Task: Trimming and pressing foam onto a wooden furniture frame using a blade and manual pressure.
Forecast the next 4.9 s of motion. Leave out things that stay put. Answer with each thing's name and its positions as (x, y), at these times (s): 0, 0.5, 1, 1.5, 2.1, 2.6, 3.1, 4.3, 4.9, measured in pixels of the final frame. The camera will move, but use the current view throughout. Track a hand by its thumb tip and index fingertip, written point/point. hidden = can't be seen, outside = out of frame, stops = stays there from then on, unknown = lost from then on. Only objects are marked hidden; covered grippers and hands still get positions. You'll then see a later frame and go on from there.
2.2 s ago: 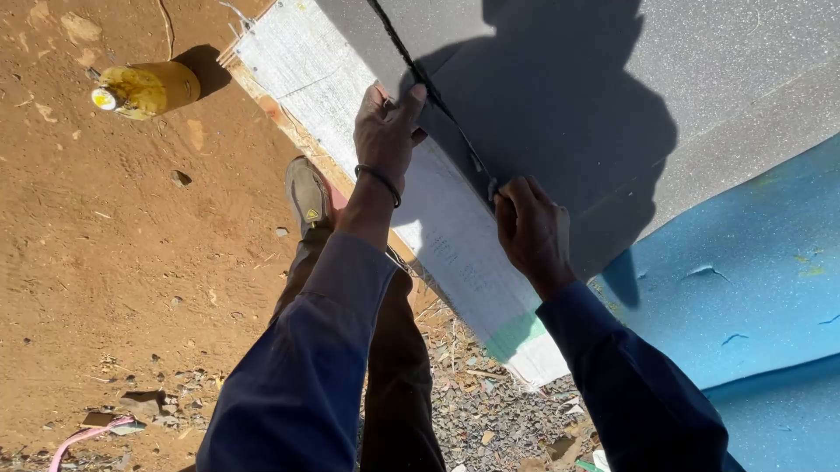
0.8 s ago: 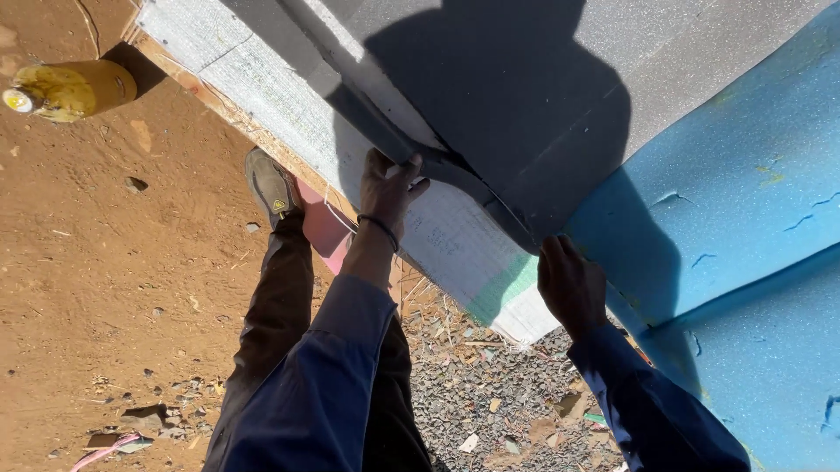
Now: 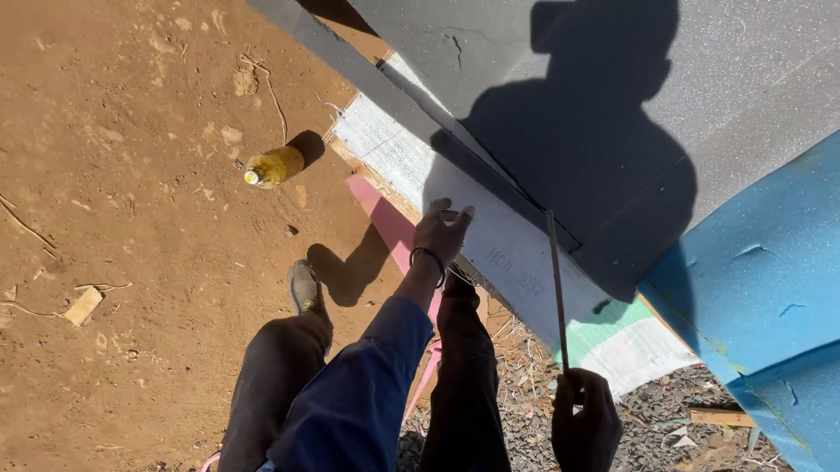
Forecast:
hacksaw blade: (558, 295) (300, 101) outside (420, 83) (526, 238) (600, 269) (577, 256) (557, 241) (484, 278)
left hand: (471, 209)/(451, 203) (268, 124)/(283, 152) outside outside (510, 95)/(561, 89) (539, 170)/(585, 180) stops
right hand: (561, 377)/(563, 379) (186, 217)/(208, 208) outside (289, 6)/(321, 34) (476, 179)/(494, 214) (550, 232)/(584, 262) (529, 215)/(559, 243) (517, 213)/(536, 221) (468, 232)/(481, 273)

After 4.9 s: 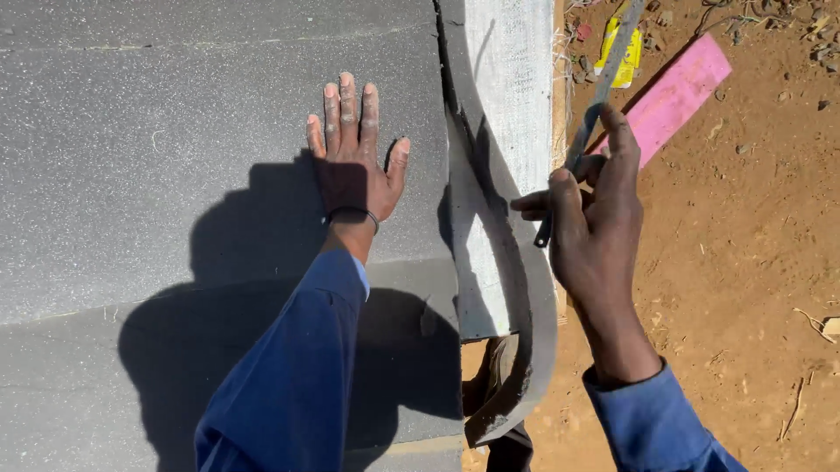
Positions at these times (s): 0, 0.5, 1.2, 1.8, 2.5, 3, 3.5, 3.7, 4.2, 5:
hacksaw blade: (597, 102) hidden hidden (390, 215) (489, 200) (443, 113) outside (428, 5) (432, 53) (442, 170)
long grey foam strip: (522, 249) (527, 300) (680, 263) (657, 226) stops
left hand: (406, 144)/(369, 91) (405, 142)/(366, 88) (399, 151)/(363, 99) (440, 260)/(356, 192) (425, 261)/(386, 199) (415, 230)/(368, 170) (420, 225)/(367, 166) stops
right hand: (560, 172)/(591, 108) (434, 2)/outside (623, 187)/(647, 167) (401, 334)/(419, 305) (497, 287)/(495, 267) (436, 216)/(442, 197) (439, 56)/(445, 58) (436, 43)/(442, 39) (442, 103)/(444, 102) (447, 221)/(454, 221)

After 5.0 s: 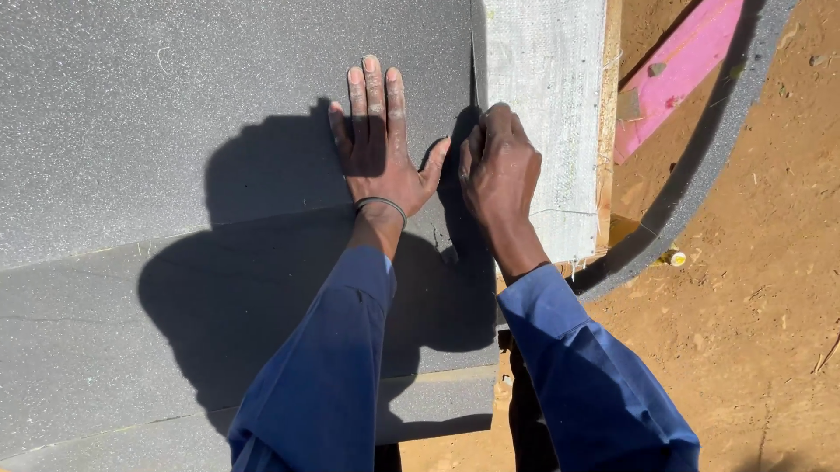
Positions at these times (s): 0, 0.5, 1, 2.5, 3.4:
hacksaw blade: (476, 72) (479, 144) (480, 149) (481, 226) (482, 203)
left hand: (451, 135)/(392, 73) (454, 136)/(393, 81) (449, 139)/(394, 87) stops
right hand: (481, 135)/(490, 134) (487, 204)/(490, 206) (487, 187)/(489, 189) (482, 277)/(490, 281) (487, 251)/(493, 255)

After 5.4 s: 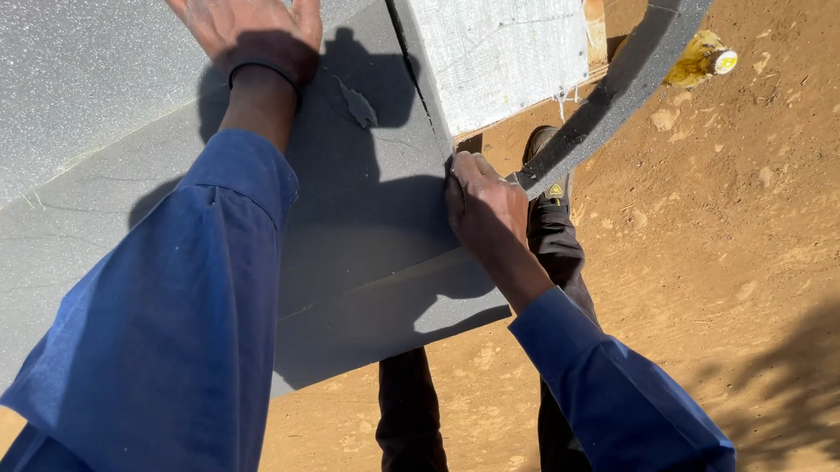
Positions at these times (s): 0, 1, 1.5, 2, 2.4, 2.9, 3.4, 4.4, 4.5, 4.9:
hacksaw blade: (427, 105) outside outside outside outside stops
large grey foam sheet: (282, 197) (282, 197) (282, 197) (282, 197) (282, 197) (282, 197) (282, 197) (282, 197) (282, 197) (60, 60)
short grey foam strip: hidden (415, 4) outside outside stops
left hand: outside outside outside outside outside (390, 206)/(394, 149) (426, 144)/(407, 124) (392, 127)/(357, 104) (394, 128)/(357, 103) (406, 129)/(389, 72)
right hand: (453, 176)/(456, 178) (410, 7)/outside outside (108, 20)/outside (397, 200)/(460, 161) (362, 207)/(418, 182) (418, 168)/(411, 171) (393, 159)/(403, 161) (400, 160)/(411, 159) (352, 187)/(403, 132)

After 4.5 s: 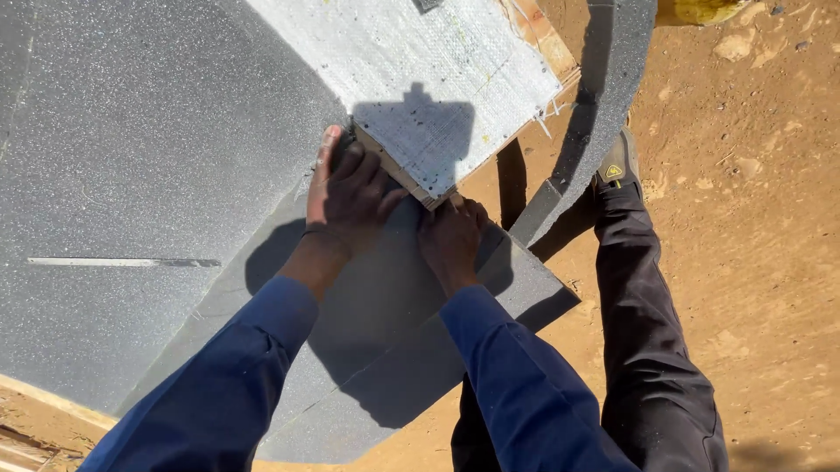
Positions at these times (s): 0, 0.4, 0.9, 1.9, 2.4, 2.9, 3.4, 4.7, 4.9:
large grey foam sheet: (210, 229) (182, 243) (190, 196) (179, 223) (191, 209) (204, 202) (186, 199) (179, 190) (198, 217)
left hand: (410, 193)/(377, 183) (412, 199)/(383, 160) (325, 168)/(336, 131) (304, 142)/(307, 102) (275, 112)/(281, 59) (276, 116)/(264, 81) (246, 97)/(253, 69) (235, 51)/(202, 29) (248, 55)/(211, 9)
right hand: (430, 211)/(443, 205) (376, 266)/(397, 215) (314, 221)/(343, 162) (311, 205)/(336, 152) (264, 187)/(271, 107) (275, 188)/(279, 117) (252, 182)/(277, 99) (215, 145)/(228, 57) (220, 161)/(222, 66)

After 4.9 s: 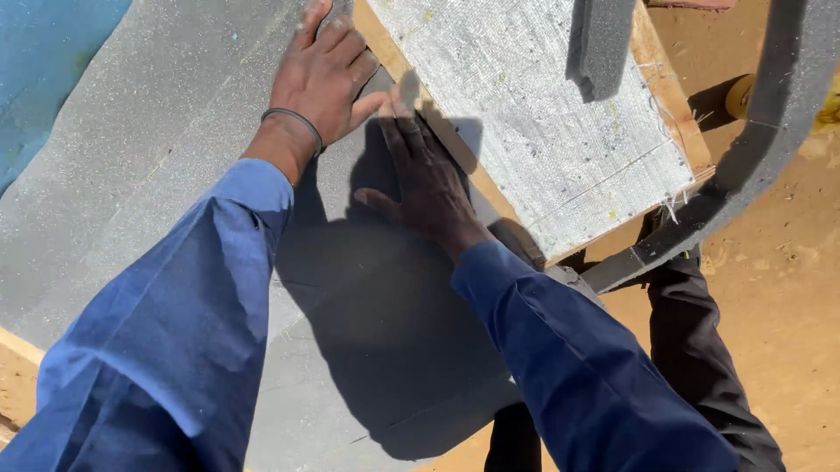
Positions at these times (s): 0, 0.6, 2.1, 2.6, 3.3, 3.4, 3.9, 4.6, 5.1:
large grey foam sheet: (302, 236) (332, 270) (255, 146) (247, 129) (248, 184) (253, 180) (233, 175) (156, 176) (158, 167)
right hand: (355, 192)/(383, 109) (414, 241)/(436, 177) (317, 28)/outside (291, 57)/outside (325, 127)/(331, 18) (327, 130)/(334, 19) (319, 89)/(331, 22) outside outside

